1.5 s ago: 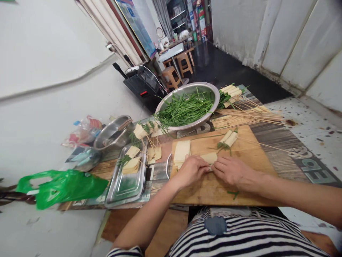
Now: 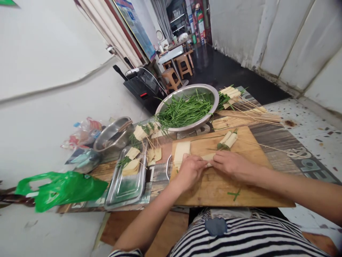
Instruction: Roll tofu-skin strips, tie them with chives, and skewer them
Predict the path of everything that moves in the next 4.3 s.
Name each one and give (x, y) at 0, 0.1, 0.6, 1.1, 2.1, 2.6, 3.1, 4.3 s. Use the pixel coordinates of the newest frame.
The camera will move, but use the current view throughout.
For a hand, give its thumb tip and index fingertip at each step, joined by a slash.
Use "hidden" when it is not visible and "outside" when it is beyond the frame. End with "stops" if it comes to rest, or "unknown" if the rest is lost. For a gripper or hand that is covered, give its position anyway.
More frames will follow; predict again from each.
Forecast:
pale tofu-skin strip: (208, 159) (207, 158) (209, 159) (209, 156) (211, 154) stops
bamboo skewer with tofu-chive rolls: (229, 139) (229, 139) (229, 139) (229, 139) (238, 152) (223, 168) (223, 169) (220, 167)
left hand: (207, 165)/(209, 166) (206, 166)/(209, 163) (207, 159)/(207, 161) (208, 157)/(208, 160) (210, 155)/(209, 157) (209, 153)/(208, 156) (209, 153)/(209, 158) (210, 153)/(209, 159)
right hand: (214, 166)/(213, 166) (212, 163)/(213, 166) (214, 160)/(215, 162) (213, 158)/(213, 158) (266, 162)/(264, 166) (252, 177)/(242, 170) (253, 186)/(243, 176) (247, 185)/(238, 174)

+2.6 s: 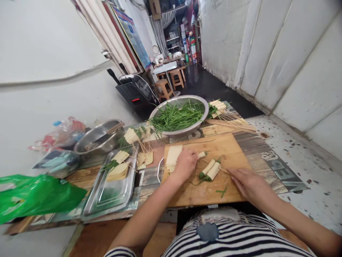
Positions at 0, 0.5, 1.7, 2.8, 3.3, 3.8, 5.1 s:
pale tofu-skin strip: (200, 156) (201, 155) (200, 156) (198, 155) (216, 137) (216, 141) (216, 141)
bamboo skewer with tofu-chive rolls: (212, 169) (212, 170) (209, 168) (202, 159) (221, 141) (222, 144) (222, 144)
pale tofu-skin strip: (174, 155) (174, 155) (174, 155) (174, 155) (174, 155) hidden (204, 172)
left hand: (199, 156)/(198, 160) (199, 156)/(198, 161) (200, 156)/(199, 162) (200, 165)/(199, 161) (222, 149)/(216, 145) (197, 179)/(197, 173) (210, 191)/(210, 171)
right hand: (235, 176)/(227, 172) (236, 184)/(228, 176) (232, 184)/(224, 175) (219, 173)/(210, 165) unknown

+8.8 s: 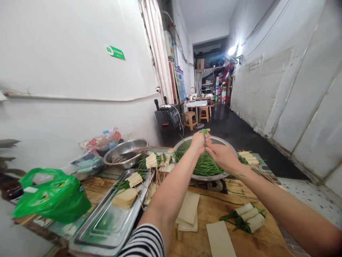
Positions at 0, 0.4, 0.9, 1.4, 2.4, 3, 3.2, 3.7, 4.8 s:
small bunch of green chives: (205, 133) (212, 147) (212, 145) (215, 143) (221, 144) (229, 228) (243, 246) (236, 241) (225, 256)
right hand: (211, 144)/(208, 145) (209, 142)/(212, 147) (210, 139)/(212, 141) (209, 142)/(212, 142) (222, 139)/(227, 140) (235, 243)/(227, 228) (250, 247)/(229, 224) (235, 246)/(225, 239) outside

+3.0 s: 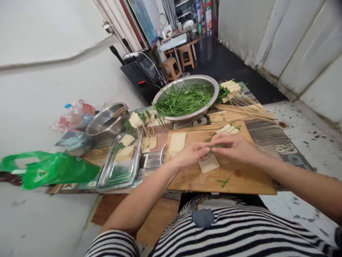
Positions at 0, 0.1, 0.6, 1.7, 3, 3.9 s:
pale tofu-skin strip: (208, 163) (208, 163) (208, 163) (205, 154) stops
small bunch of green chives: (211, 145) (220, 152) (216, 151) (210, 162) (210, 160) hidden
left hand: (215, 150)/(216, 155) (221, 155)/(225, 158) (212, 156)/(220, 151) (211, 178)/(210, 170) (208, 162)/(209, 166) (207, 167)/(208, 161)
right hand: (215, 152)/(209, 146) (224, 150)/(211, 143) (214, 153)/(209, 153) (223, 169)/(212, 166) (214, 161)/(213, 165) (212, 158)/(217, 164)

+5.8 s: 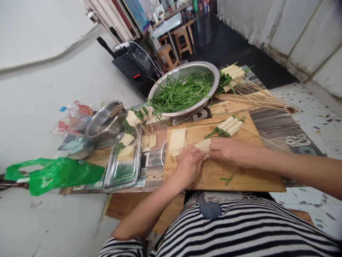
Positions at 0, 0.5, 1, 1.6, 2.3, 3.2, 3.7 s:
left hand: (207, 157)/(207, 159) (207, 159)/(204, 155) (206, 157)/(204, 159) (204, 157)/(204, 157) (203, 150)/(204, 150) (203, 146)/(202, 148) (204, 144)/(203, 145)
right hand: (209, 155)/(212, 158) (208, 155)/(217, 157) (208, 156)/(209, 154) (207, 153)/(214, 155) (207, 144)/(208, 146) (235, 140)/(229, 141) (207, 140)/(214, 143)

